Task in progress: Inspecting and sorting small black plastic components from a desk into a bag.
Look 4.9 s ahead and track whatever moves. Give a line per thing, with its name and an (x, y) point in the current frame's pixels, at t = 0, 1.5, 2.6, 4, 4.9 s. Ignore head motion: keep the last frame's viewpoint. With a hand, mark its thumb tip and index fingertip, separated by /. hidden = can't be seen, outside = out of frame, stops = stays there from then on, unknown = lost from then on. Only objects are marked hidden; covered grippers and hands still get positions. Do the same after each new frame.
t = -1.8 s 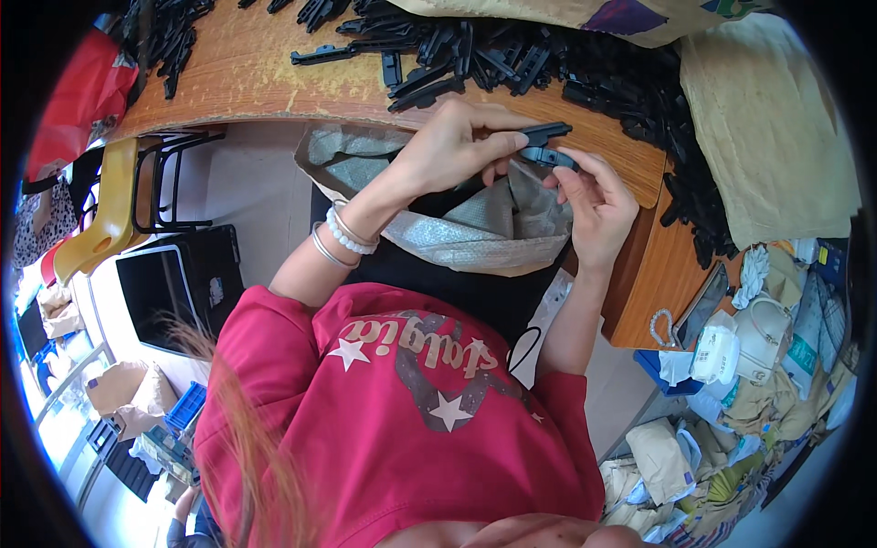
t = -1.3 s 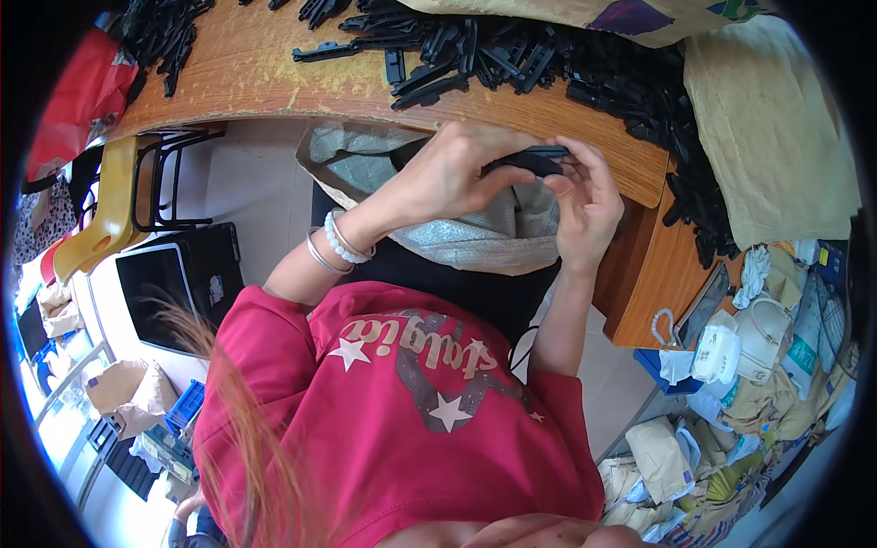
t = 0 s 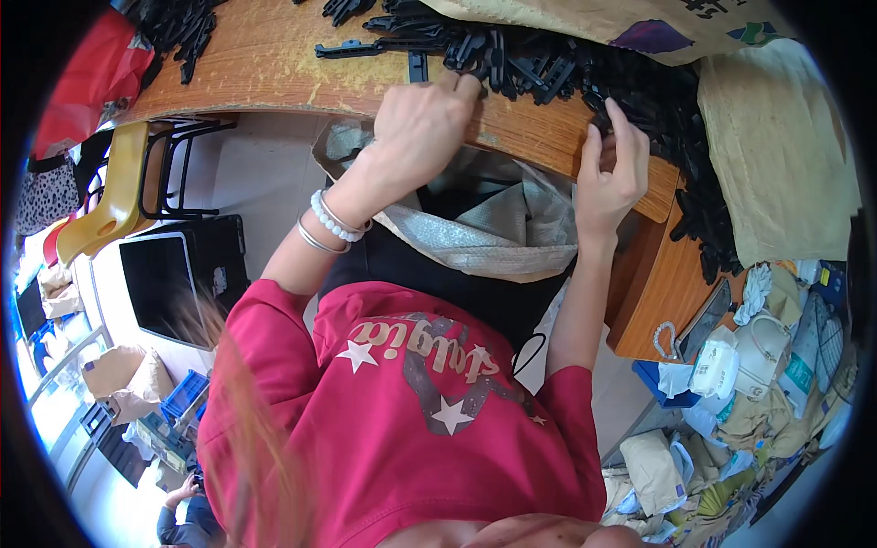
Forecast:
long black plastic piece: (458, 85) (493, 179) hidden hidden hidden
short black plastic piece: (603, 118) (500, 184) hidden hidden hidden
long black plastic piece: (447, 81) (447, 81) (538, 147) hidden hidden
short black plastic piece: hidden (599, 109) (530, 165) hidden hidden
long black plastic piece: hidden (493, 66) (493, 66) (510, 68) (538, 159)
short black plastic piece: hidden hidden hidden (651, 126) (529, 182)
left hand: (465, 108)/(463, 89) (484, 202)/(486, 175) (528, 140)/(531, 143) (499, 89)/(515, 71) (528, 154)/(535, 152)
right hand: (592, 129)/(605, 113) (557, 161)/(558, 145) (541, 181)/(549, 162) (638, 115)/(652, 103) (541, 198)/(547, 171)

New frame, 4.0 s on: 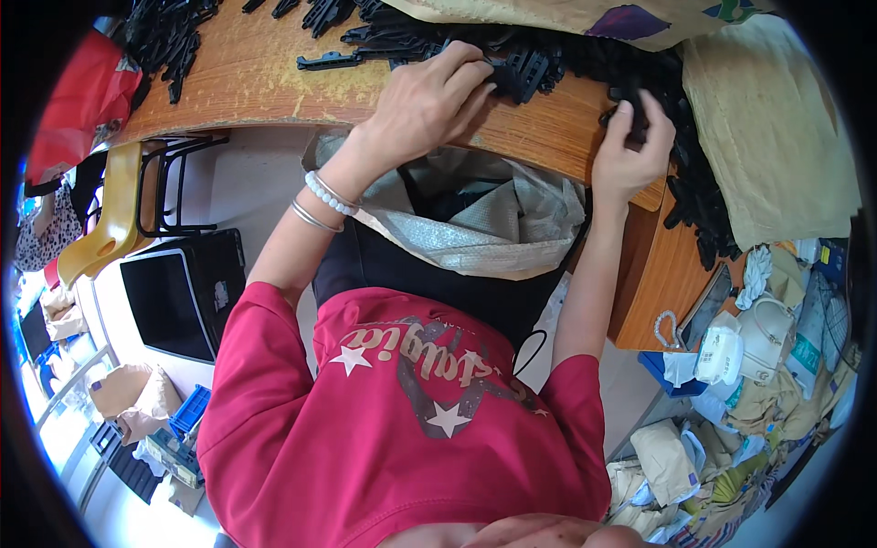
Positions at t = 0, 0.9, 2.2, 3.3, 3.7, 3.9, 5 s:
long black plastic piece: (486, 66) (521, 155) hidden hidden hidden hidden hidden
short black plastic piece: (634, 112) (513, 178) hidden hidden hidden hidden hidden
long black plastic piece: (398, 75) (398, 75) (403, 80) (414, 115) (414, 115) (414, 115) (472, 145)
long black plastic piece: hidden hidden (384, 54) (507, 130) (507, 146) (475, 168) hidden
short black plastic piece: hidden hidden (573, 88) (503, 153) (505, 164) (486, 175) hidden
short black plastic piece: hidden hidden (577, 118) (556, 121) (556, 121) (556, 121) (487, 175)
left hand: (478, 88)/(491, 69) (510, 151)/(518, 147) (386, 89)/(402, 59) (491, 128)/(504, 114) (484, 178)/(507, 137) (464, 190)/(480, 155) (471, 129)/(482, 126)
right hand: (620, 102)/(634, 89) (527, 193)/(531, 166) (590, 98)/(590, 79) (522, 169)/(527, 138) (519, 173)/(530, 136) (518, 173)/(528, 140) (504, 183)/(505, 156)

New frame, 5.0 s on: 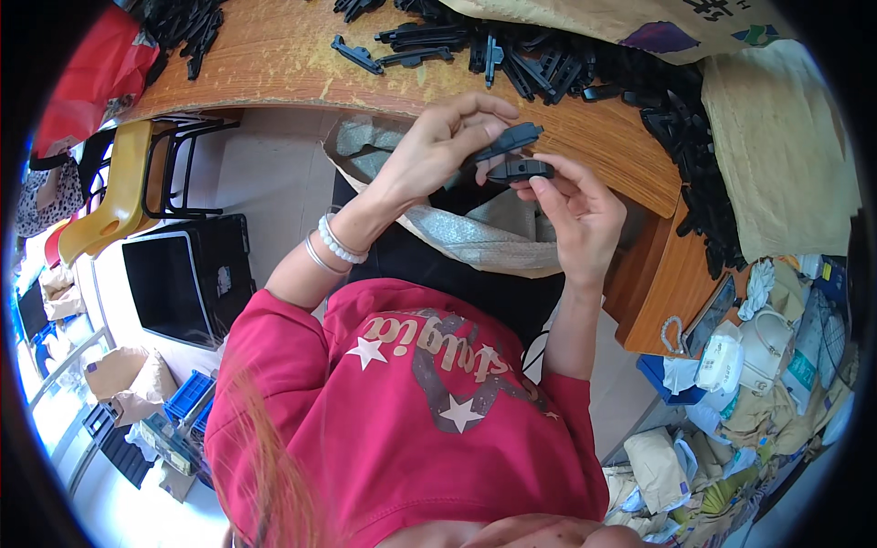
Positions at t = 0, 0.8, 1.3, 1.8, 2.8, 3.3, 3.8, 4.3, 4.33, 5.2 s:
long black plastic piece: (356, 55) (356, 55) (363, 68) (475, 119) (507, 155) hidden hidden hidden hidden hidden
long black plastic piece: (507, 141) (499, 180) hidden hidden hidden hidden hidden hidden hidden hidden
short black plastic piece: (521, 171) (501, 188) hidden hidden hidden hidden hidden hidden hidden hidden
short black plastic piece: hidden (657, 127) (621, 121) (601, 123) (526, 164) hidden hidden hidden hidden hidden
long black plastic piece: (415, 56) (415, 56) (415, 56) (415, 56) (415, 56) (424, 52) (396, 64) (501, 117) (508, 116) (539, 155)
short black plastic piece: hidden hidden hidden hidden (628, 142) (625, 133) (608, 131) (606, 131) (603, 143) (542, 166)
left hand: (506, 126)/(514, 124) (488, 208)/(498, 176) (352, 78)/(357, 53) (468, 108)/(486, 96) (519, 176)/(525, 151) (421, 59)/(422, 42) (409, 73)/(383, 81) (493, 121)/(503, 110) (497, 121)/(509, 111) (523, 187)/(540, 154)
right hand: (534, 181)/(536, 155) (577, 163)/(584, 147) (625, 134)/(640, 117) (605, 135)/(613, 120) (565, 168)/(575, 147) (617, 139)/(632, 141) (610, 133)/(620, 125) (598, 150)/(611, 128) (594, 152)/(602, 129) (554, 171)/(566, 143)

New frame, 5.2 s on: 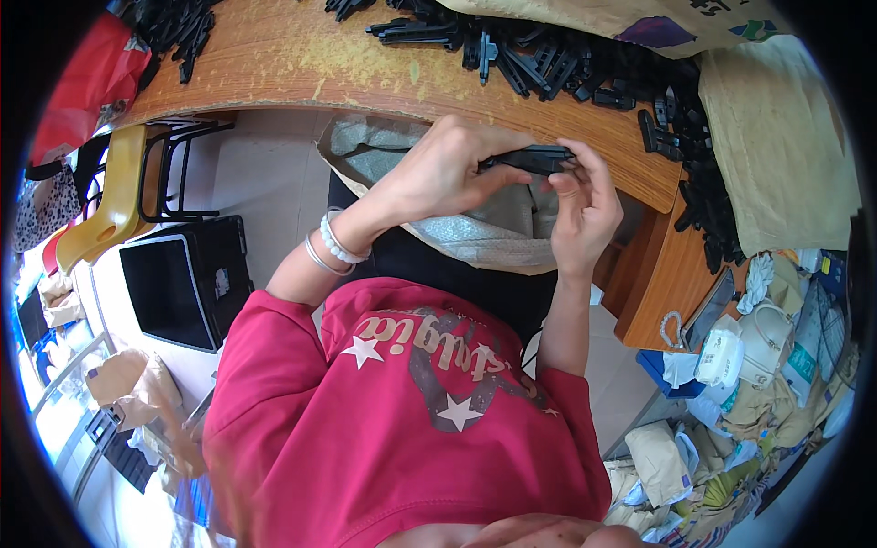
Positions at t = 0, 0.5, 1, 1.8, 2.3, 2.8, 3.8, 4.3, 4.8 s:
long black plastic piece: (417, 37) (409, 45) (402, 52) (510, 129) (515, 142) hidden hidden hidden hidden
short black plastic piece: (612, 99) (606, 95) (626, 105) (512, 152) (519, 158) hidden hidden hidden hidden
long black plastic piece: hidden hidden (403, 22) (403, 22) (403, 22) (403, 22) (314, 59) (487, 132) (482, 169)
short black plastic piece: hidden hidden hidden (623, 105) (623, 105) (624, 105) (530, 123) (494, 148) (489, 176)
left hand: (519, 185)/(535, 151) (441, 65)/(442, 44) (406, 64)/(408, 47) (492, 142)/(506, 122) (511, 177)/(521, 140) (408, 67)/(430, 94) (348, 31)/(345, 37) (495, 170)/(500, 132) (481, 193)/(480, 167)
right hand: (550, 168)/(561, 140) (603, 106)/(607, 89) (626, 117)/(637, 99) (530, 154)/(533, 136) (525, 162)/(551, 138) (613, 105)/(625, 98) (547, 135)/(550, 117) (520, 152)/(533, 119) (594, 145)/(598, 133)

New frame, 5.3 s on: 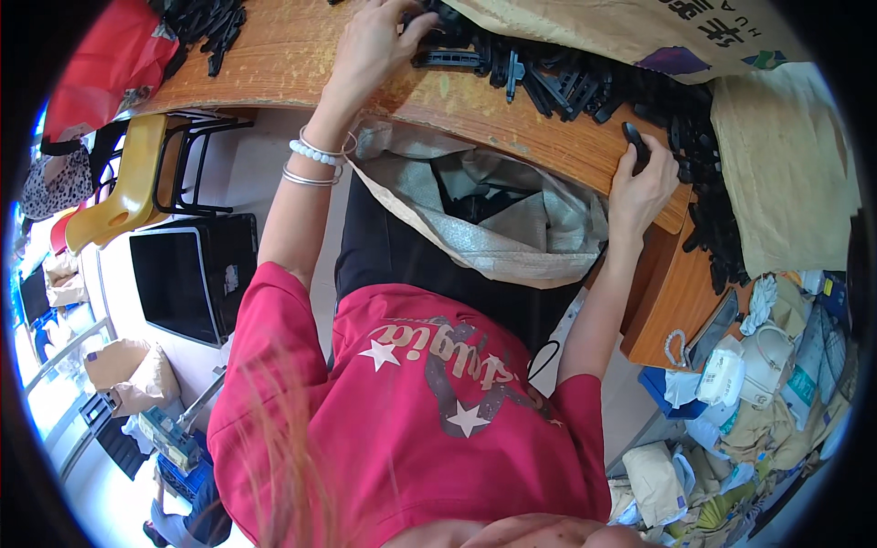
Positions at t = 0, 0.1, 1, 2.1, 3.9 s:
long black plastic piece: (449, 59) (449, 59) (449, 59) (451, 81) hidden
long black plastic piece: (408, 21) (403, 11) (550, 162) hidden hidden
short black plastic piece: (636, 144) (640, 142) (554, 179) hidden hidden
short black plastic piece: hidden hidden (682, 163) (655, 149) hidden
long black plastic piece: hidden hidden (441, 45) (441, 45) (416, 82)
left hand: (415, 19)/(404, 8) (411, 22)/(395, 17) (540, 187)/(549, 153) (460, 88)/(450, 72) (431, 87)/(431, 66)
right hand: (632, 143)/(642, 135) (636, 147)/(646, 136) (562, 184)/(583, 158) (652, 157)/(661, 140) (650, 153)/(659, 148)

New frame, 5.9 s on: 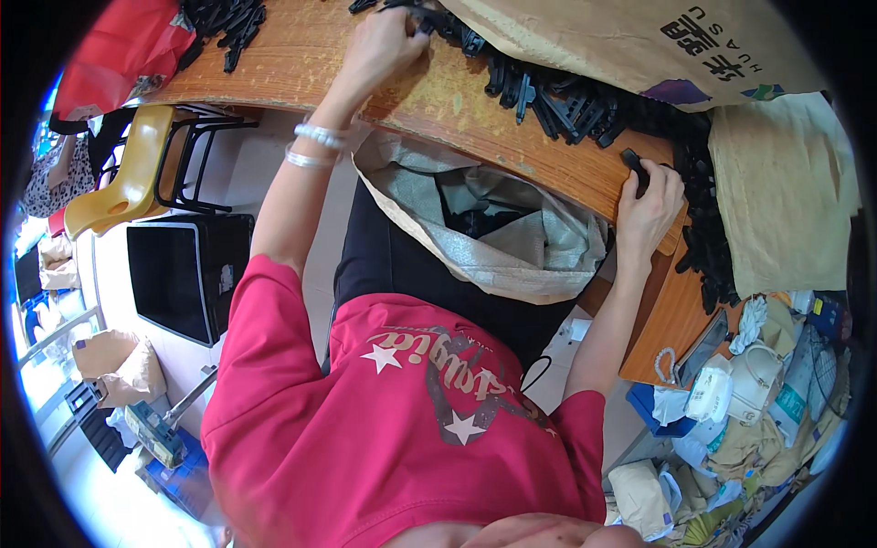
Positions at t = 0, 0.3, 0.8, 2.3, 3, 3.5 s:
long black plastic piece: (425, 19) (414, 47) (464, 99) (531, 226) (546, 208) hidden
short black plastic piece: (634, 167) (647, 168) (572, 176) (567, 201) (551, 218) hidden
left hand: (428, 34)/(405, 35) (415, 61)/(402, 54) (475, 112)/(485, 81) (558, 199)/(558, 216) (531, 231)/(550, 198) (374, 31)/(370, 16)
right hand: (636, 172)/(647, 161) (640, 172)/(654, 166) (589, 188)/(591, 160) (581, 215)/(592, 197) (556, 225)/(566, 197) (639, 171)/(652, 161)

